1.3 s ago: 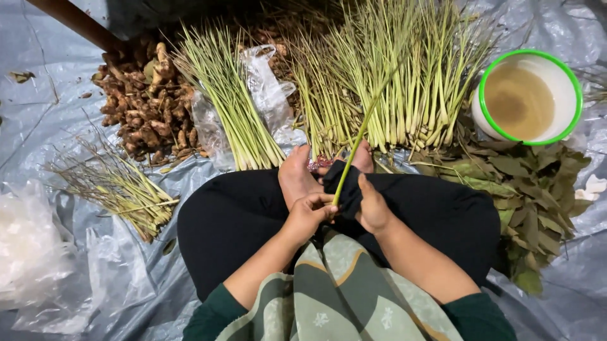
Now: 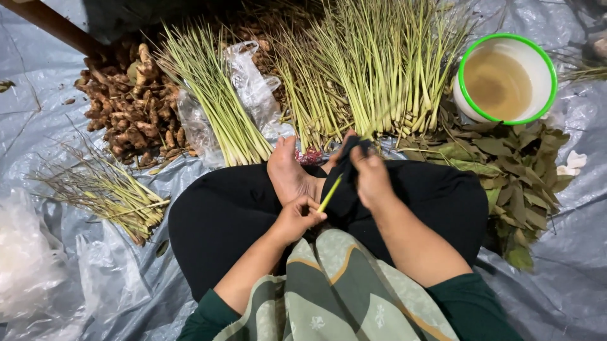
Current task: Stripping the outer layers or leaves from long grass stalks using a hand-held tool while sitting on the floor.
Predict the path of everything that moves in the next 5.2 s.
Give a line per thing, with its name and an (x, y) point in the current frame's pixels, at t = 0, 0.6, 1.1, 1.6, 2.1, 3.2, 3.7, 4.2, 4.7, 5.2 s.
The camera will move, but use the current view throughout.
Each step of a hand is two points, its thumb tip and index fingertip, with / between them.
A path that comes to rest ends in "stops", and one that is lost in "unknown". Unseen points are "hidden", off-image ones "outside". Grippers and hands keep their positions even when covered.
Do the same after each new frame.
green lemongrass stalk: (348, 164) (352, 169) (355, 166) (374, 156) (372, 161) (340, 160) (351, 161) (366, 160) (386, 164) (300, 132)
black cloth: (347, 167) (354, 162) (358, 160) (389, 135) (420, 114) (340, 161) (364, 152) (394, 133) (440, 123) (399, 123)
left hand: (326, 218)/(321, 208) (328, 228)/(322, 215) (335, 207)/(334, 204) (325, 222)/(323, 219) (304, 240)/(302, 238) (319, 209)/(326, 214) (319, 214)/(323, 220) (318, 218)/(323, 225) (305, 228)/(309, 237) (287, 197)/(294, 198)
right hand: (355, 144)/(349, 145) (370, 142)/(364, 138) (369, 138)/(365, 139) (404, 121)/(392, 129) (443, 92)/(425, 102) (340, 154)/(337, 138) (361, 141)/(367, 140) (398, 122)/(399, 126) (460, 107)/(457, 114) (427, 109)/(415, 107)

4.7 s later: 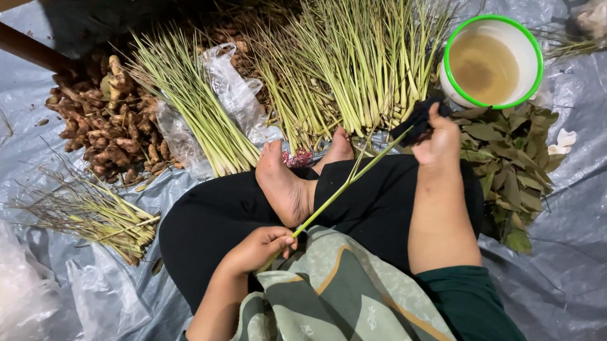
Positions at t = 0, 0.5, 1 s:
green lemongrass stalk: (368, 167) (279, 141) (346, 154)
black cloth: (417, 120) (378, 123) (344, 155)
left hand: (292, 238)/(297, 246) (272, 209)/(279, 208) (325, 214)/(327, 211)
right hand: (436, 103)/(433, 111) (403, 108)/(393, 106) (351, 140)/(346, 138)

